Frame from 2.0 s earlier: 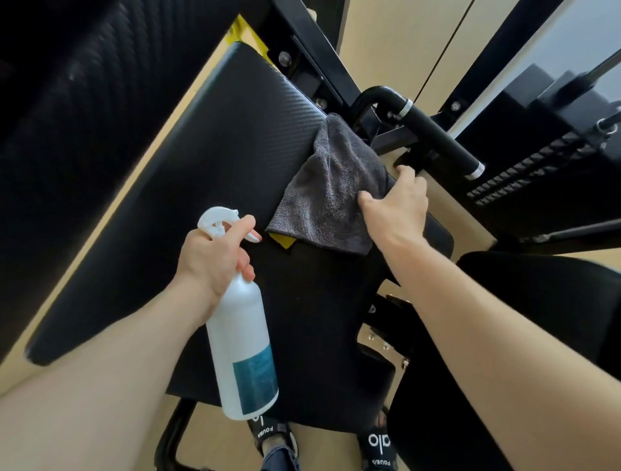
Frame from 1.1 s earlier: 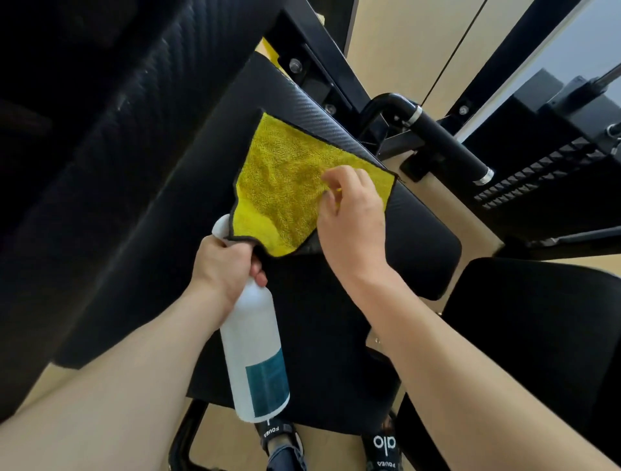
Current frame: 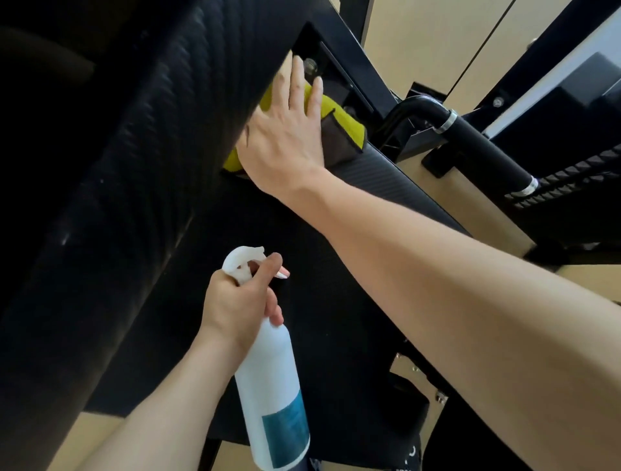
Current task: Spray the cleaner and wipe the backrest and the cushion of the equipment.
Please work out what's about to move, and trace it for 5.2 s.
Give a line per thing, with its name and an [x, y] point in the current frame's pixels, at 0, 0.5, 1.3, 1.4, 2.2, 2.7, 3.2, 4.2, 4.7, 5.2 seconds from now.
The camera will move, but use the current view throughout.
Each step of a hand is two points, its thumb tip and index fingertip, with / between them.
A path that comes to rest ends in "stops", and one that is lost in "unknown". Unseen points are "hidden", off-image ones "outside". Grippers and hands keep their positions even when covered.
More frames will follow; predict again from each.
white spray bottle with teal label: [267, 367] [268, 371] [264, 366] [263, 364] [264, 367] [264, 369] [263, 367] [219, 436] [202, 457] [199, 461]
yellow and gray cleaning cloth: [301, 126] [352, 252] [455, 265] [448, 273] [454, 261] [442, 270] [396, 226] [318, 340] [254, 170] [251, 303]
left hand: [278, 255]/[288, 280] [280, 255]/[277, 285] [276, 252]/[286, 277] [275, 251]/[286, 277] [275, 255]/[285, 279] [274, 255]/[288, 281] [273, 254]/[283, 277] [184, 330]/[201, 346] [185, 336]/[201, 362] [160, 331]/[185, 366]
right hand: [241, 110]/[252, 68] [316, 284]/[316, 239] [454, 269]/[482, 252] [440, 271]/[472, 261] [458, 248]/[489, 249] [441, 269]/[482, 273] [372, 202]/[417, 190] [279, 371]/[273, 327] [156, 199]/[162, 154] [222, 353]/[196, 314]

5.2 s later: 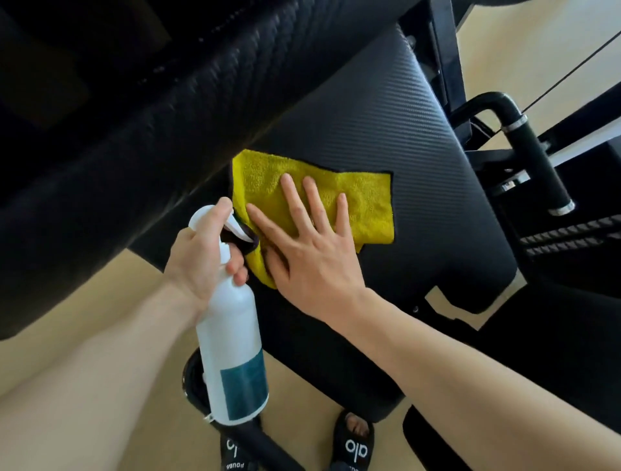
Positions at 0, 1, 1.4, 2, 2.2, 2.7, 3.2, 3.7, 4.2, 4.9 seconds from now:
yellow and gray cleaning cloth: [310, 209] [326, 239] [319, 144] [367, 305] [341, 337] [403, 261] [414, 278] [371, 338] [390, 345] [355, 232]
left hand: [230, 200]/[238, 241] [227, 202]/[243, 242] [227, 204]/[249, 243] [234, 204]/[252, 243] [235, 203]/[249, 238] [239, 208]/[252, 242] [239, 211]/[253, 243] [241, 210]/[254, 244] [241, 212]/[253, 243] [237, 204]/[254, 238]
right hand: [270, 245]/[260, 202] [283, 266]/[281, 220] [277, 144]/[268, 106] [356, 300]/[387, 277] [313, 332]/[341, 304] [393, 251]/[427, 237] [427, 265]/[460, 277] [358, 333]/[392, 310] [401, 346]/[428, 337] [334, 224]/[363, 193]

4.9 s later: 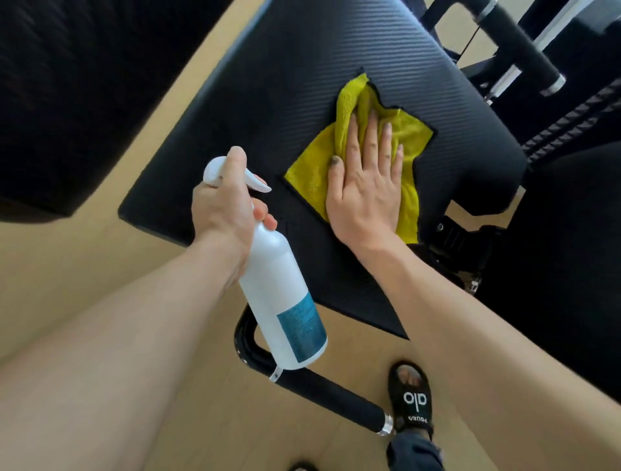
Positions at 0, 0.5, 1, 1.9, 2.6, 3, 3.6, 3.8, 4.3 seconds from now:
white spray bottle with teal label: [272, 274] [203, 324] [193, 346] [211, 292] [125, 328] [155, 371] [195, 371] [220, 393] [230, 387]
yellow and gray cleaning cloth: [364, 160] [286, 227] [228, 225] [224, 133] [194, 155] [245, 187] [289, 190] [289, 249] [177, 201]
left hand: [240, 153]/[265, 189] [78, 221]/[127, 247] [31, 280]/[92, 298] [123, 204]/[150, 244] [14, 238]/[47, 276] [144, 267]/[154, 305] [197, 278]/[180, 316] [232, 295]/[211, 334] [216, 320]/[223, 337]
right hand: [340, 156]/[361, 118] [259, 255]/[241, 215] [225, 268]/[183, 236] [181, 116]/[203, 85] [139, 154]/[157, 116] [246, 207]/[236, 164] [280, 210]/[279, 162] [292, 287]/[270, 247] [198, 250]/[175, 222]

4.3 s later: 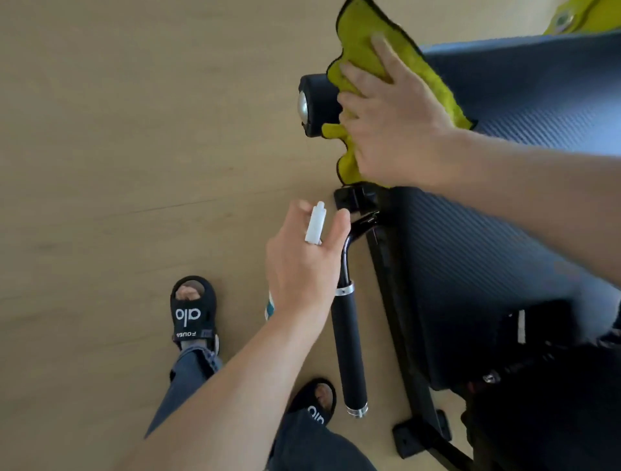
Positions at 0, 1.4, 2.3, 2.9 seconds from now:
white spray bottle with teal label: [294, 264] [300, 298] [242, 221] [251, 56]
yellow and gray cleaning cloth: [388, 92] [381, 224] [397, 80] [443, 90]
left hand: [340, 205]/[324, 224] [341, 215]/[323, 242] [307, 146]/[280, 175] [339, 2]/[296, 26]
right hand: [359, 144]/[356, 107] [394, 237]/[389, 218] [380, 58]/[457, 29] [455, 60]/[508, 88]

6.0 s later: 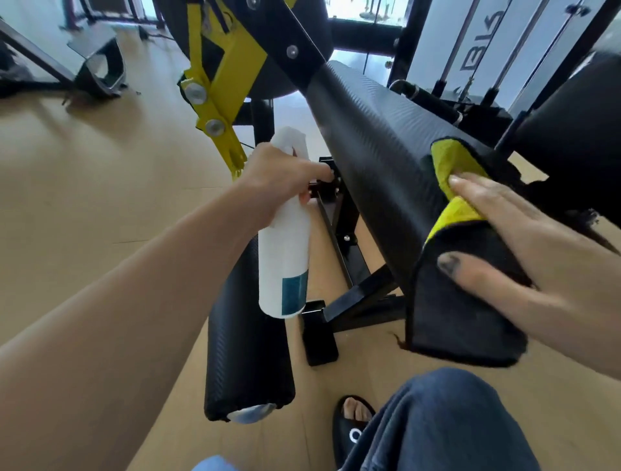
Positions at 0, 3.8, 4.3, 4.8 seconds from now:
white spray bottle with teal label: [284, 230] [284, 282] [272, 264] [261, 249]
yellow and gray cleaning cloth: [464, 253] hidden hidden [320, 95]
left hand: [333, 167]/[304, 169] [330, 189]/[310, 212] unknown

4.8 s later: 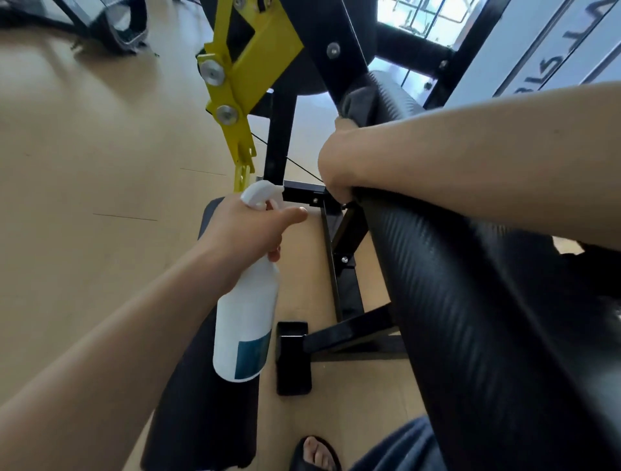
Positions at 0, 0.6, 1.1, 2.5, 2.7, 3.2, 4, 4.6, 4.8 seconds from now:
white spray bottle with teal label: [248, 288] [265, 372] [250, 429] [105, 328] [109, 301] [131, 325] [81, 379] [76, 370] [81, 369]
yellow and gray cleaning cloth: [357, 112] [449, 292] [466, 363] [329, 147] [312, 159] [265, 239] [285, 337] [168, 383] [176, 399]
left hand: [310, 206]/[285, 221] [354, 250]/[310, 279] [339, 289]/[297, 330] [155, 230]/[149, 257] [172, 217]/[164, 234] [198, 264]/[184, 281] [180, 335]/[156, 338] [164, 289]/[152, 315] [167, 290]/[157, 315]
right hand: [361, 211]/[354, 193] [399, 403]/[433, 418] [449, 371]/[411, 298] [319, 134]/[313, 139] [298, 143]/[296, 150] [286, 212]/[262, 207] [305, 277]/[296, 290] [114, 438]/[152, 421] [163, 387]/[180, 367]

